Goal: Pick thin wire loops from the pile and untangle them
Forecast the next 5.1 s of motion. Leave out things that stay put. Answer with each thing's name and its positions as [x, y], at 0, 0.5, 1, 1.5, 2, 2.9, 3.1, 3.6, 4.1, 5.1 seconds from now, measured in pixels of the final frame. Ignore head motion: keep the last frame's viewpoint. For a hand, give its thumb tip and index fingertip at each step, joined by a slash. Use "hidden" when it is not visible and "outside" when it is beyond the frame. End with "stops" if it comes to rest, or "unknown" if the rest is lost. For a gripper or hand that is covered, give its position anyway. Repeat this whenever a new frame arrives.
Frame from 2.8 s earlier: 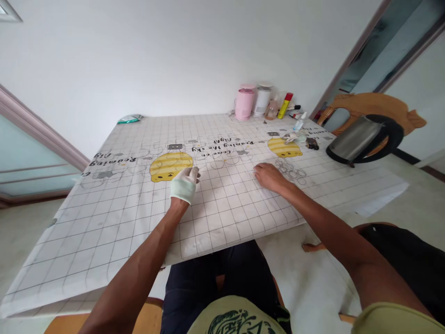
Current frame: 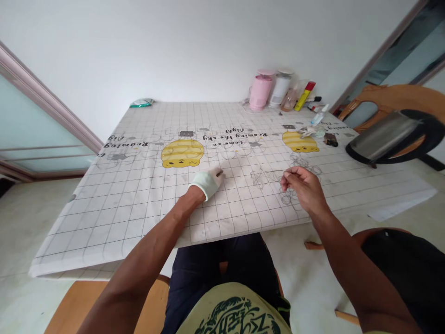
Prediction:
small tangle of thin wire loops: [264, 178] [262, 178] [247, 182] [243, 187] [240, 189] [241, 189] [239, 189] [237, 190] stops
left hand: [223, 174]/[224, 175] [223, 173]/[223, 174] [236, 181]/[240, 171] [237, 178]/[240, 179] [237, 181]/[242, 182] [222, 164]/[225, 160] [220, 161]/[225, 165] [210, 156]/[215, 161] [220, 162]/[223, 171] [217, 163]/[223, 161]
right hand: [284, 172]/[286, 175] [277, 173]/[278, 176] [261, 176]/[262, 180] [261, 181]/[257, 180] [255, 187]/[244, 189] [237, 154]/[235, 159] [229, 147]/[228, 152] [226, 158]/[223, 164] [222, 163]/[222, 165] [225, 160]/[234, 170]

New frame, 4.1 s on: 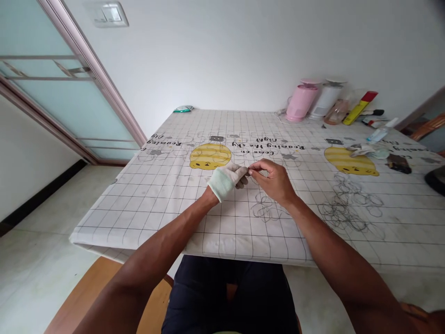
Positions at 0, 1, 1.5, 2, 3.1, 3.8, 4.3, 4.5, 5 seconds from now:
left hand: [247, 169]/[248, 179] [243, 170]/[249, 169] [247, 174]/[255, 179] [243, 167]/[247, 164] [249, 171]/[255, 172] [246, 167]/[248, 171] [253, 181]/[256, 184] [253, 180]/[256, 185] [255, 184]/[256, 189]
right hand: [249, 170]/[248, 172] [252, 168]/[261, 181] [254, 168]/[260, 181] [252, 170]/[253, 167] [251, 170]/[250, 169] [250, 175]/[251, 180] [254, 167]/[253, 173] [253, 166]/[253, 173] [253, 167]/[250, 168]

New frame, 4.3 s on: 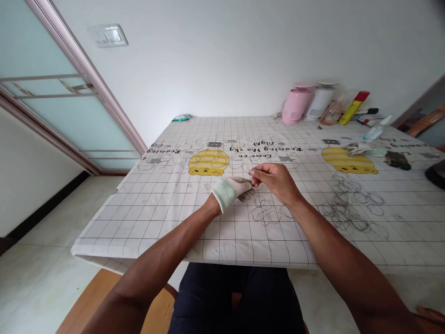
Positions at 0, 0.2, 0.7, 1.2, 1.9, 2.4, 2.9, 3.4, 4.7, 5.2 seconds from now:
left hand: [251, 184]/[254, 188] [251, 183]/[254, 188] [253, 188]/[254, 193] [252, 189]/[253, 193] [239, 176]/[242, 179] [241, 174]/[243, 176] [244, 178]/[242, 186] [240, 171]/[238, 175] [236, 164]/[234, 171] [233, 161]/[234, 166]
right hand: [250, 170]/[250, 177] [250, 170]/[250, 176] [249, 170]/[246, 172] [254, 165]/[253, 171] [254, 169]/[256, 173] [250, 178]/[254, 183] [245, 186]/[246, 191] [244, 181]/[243, 186] [249, 172]/[242, 177] [246, 170]/[241, 175]

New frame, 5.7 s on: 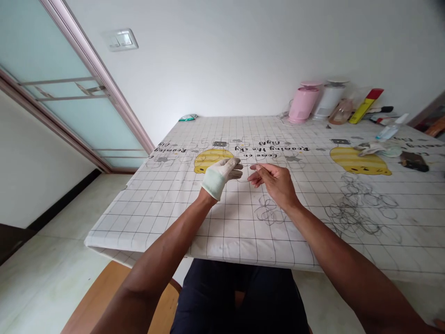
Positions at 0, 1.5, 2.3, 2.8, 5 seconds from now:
left hand: [238, 157]/[240, 163] [232, 160]/[236, 169] [238, 166]/[239, 173] [241, 189]/[248, 184] [241, 183]/[243, 181]
right hand: [256, 165]/[250, 169] [270, 155]/[269, 161] [328, 154]/[330, 156] [323, 164]/[324, 166] [262, 195]/[270, 196]

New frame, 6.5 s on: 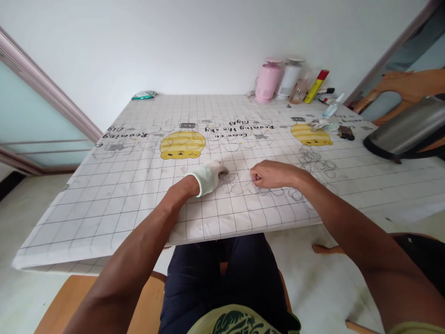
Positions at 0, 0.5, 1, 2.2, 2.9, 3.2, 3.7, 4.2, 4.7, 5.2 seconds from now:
small tangle of thin wire loops: [233, 181] [237, 173] [239, 173] [238, 170] [231, 168] [235, 169] [235, 173] [238, 173] [244, 173] [233, 176]
left hand: [222, 176]/[228, 174] [231, 163]/[232, 167] [237, 167]/[238, 169] [231, 159]/[234, 161] [229, 156]/[232, 155] [229, 162]/[231, 147] [223, 160]/[224, 145] [230, 168]/[233, 166] [237, 169]/[236, 171] [207, 145]/[209, 133]
right hand: [258, 184]/[262, 186] [260, 171]/[262, 174] [254, 172]/[256, 174] [263, 166]/[266, 169] [244, 168]/[243, 175] [248, 164]/[245, 172] [243, 165]/[242, 174] [242, 158]/[241, 169] [248, 149]/[247, 157] [227, 141]/[231, 153]

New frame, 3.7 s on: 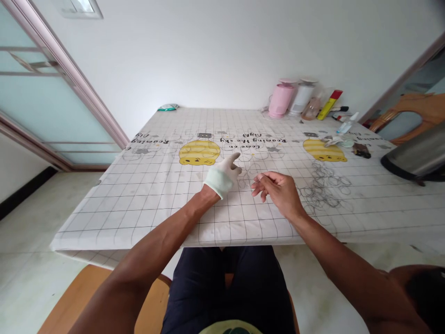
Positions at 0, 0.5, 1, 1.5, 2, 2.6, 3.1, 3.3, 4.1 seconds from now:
left hand: [238, 168]/[238, 154] [243, 176]/[246, 175] [250, 178]/[249, 180] [224, 154]/[226, 143] [220, 154]/[223, 145] [230, 153]/[233, 151] [229, 161]/[233, 154] [232, 159]/[234, 154] [233, 159]/[236, 158]
right hand: [258, 174]/[256, 182] [256, 168]/[254, 178] [263, 160]/[261, 167] [244, 152]/[245, 162] [248, 152]/[251, 163] [239, 163]/[245, 175] [229, 170]/[231, 175] [235, 165]/[234, 173] [240, 162]/[247, 173]

